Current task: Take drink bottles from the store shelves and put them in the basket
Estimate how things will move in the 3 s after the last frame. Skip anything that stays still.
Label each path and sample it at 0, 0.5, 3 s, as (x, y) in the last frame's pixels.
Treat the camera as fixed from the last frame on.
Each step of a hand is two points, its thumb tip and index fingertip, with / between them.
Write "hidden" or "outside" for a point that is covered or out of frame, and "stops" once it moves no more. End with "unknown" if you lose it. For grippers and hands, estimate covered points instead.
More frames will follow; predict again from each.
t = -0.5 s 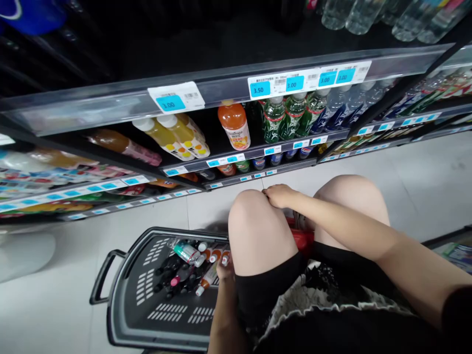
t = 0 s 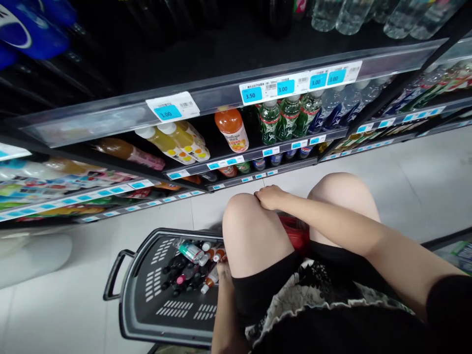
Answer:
carrot juice bottle with white cap: hidden (198, 270) (245, 212)
right hand: (261, 199)/(258, 199) (267, 203)/(261, 202) (268, 215)/(262, 184)

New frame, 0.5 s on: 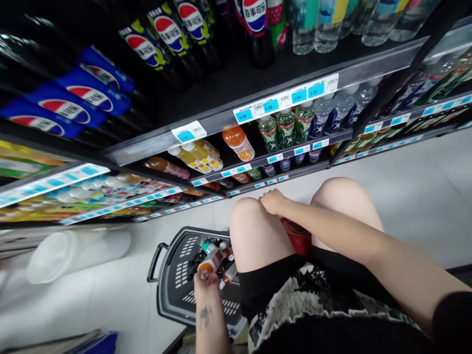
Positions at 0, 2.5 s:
carrot juice bottle with white cap: (211, 262) (238, 210)
right hand: (267, 205)/(263, 204) (260, 214)/(254, 188)

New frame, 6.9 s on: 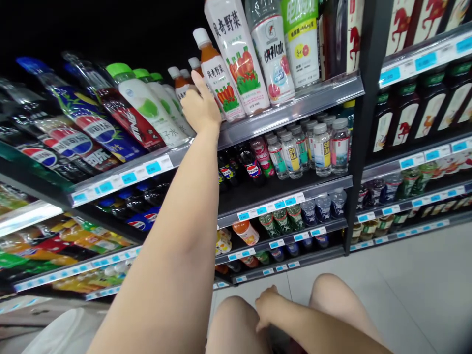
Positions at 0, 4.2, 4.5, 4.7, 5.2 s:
carrot juice bottle with white cap: hidden hidden outside outside (259, 297)
right hand: (256, 339)/(257, 313) (255, 353)/(253, 309) (266, 349)/(257, 304) (262, 338)/(254, 298) (265, 284)/(261, 253)

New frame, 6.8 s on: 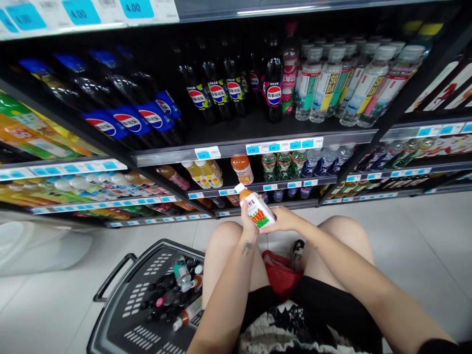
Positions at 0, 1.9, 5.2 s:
carrot juice bottle with white cap: (256, 208) (251, 205) outside
left hand: (243, 199)/(256, 196) (228, 202)/(242, 195) outside
right hand: (261, 233)/(264, 222) (259, 222)/(268, 207) (241, 211)/(241, 198)

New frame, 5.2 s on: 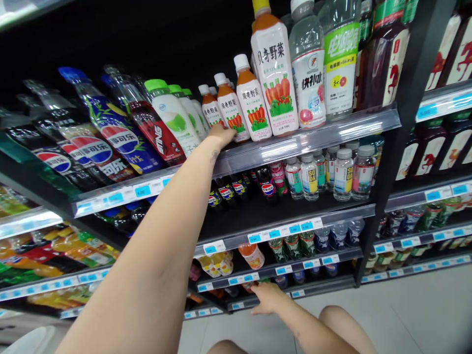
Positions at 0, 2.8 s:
carrot juice bottle with white cap: (231, 109) (220, 133)
right hand: (252, 318)/(253, 295) outside

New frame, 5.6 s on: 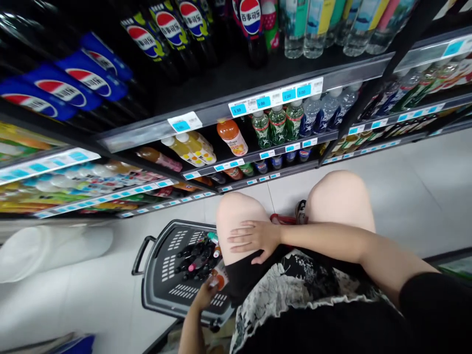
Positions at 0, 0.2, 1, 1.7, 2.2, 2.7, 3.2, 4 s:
carrot juice bottle with white cap: hidden (208, 274) (269, 173) (246, 177) (244, 183) (248, 180) stops
right hand: (251, 263)/(231, 251) (251, 261)/(230, 249) (280, 177)/(274, 165) (250, 185)/(253, 170) (247, 210)/(251, 195) (251, 207)/(255, 190) (252, 207)/(255, 189) (252, 207)/(250, 185)

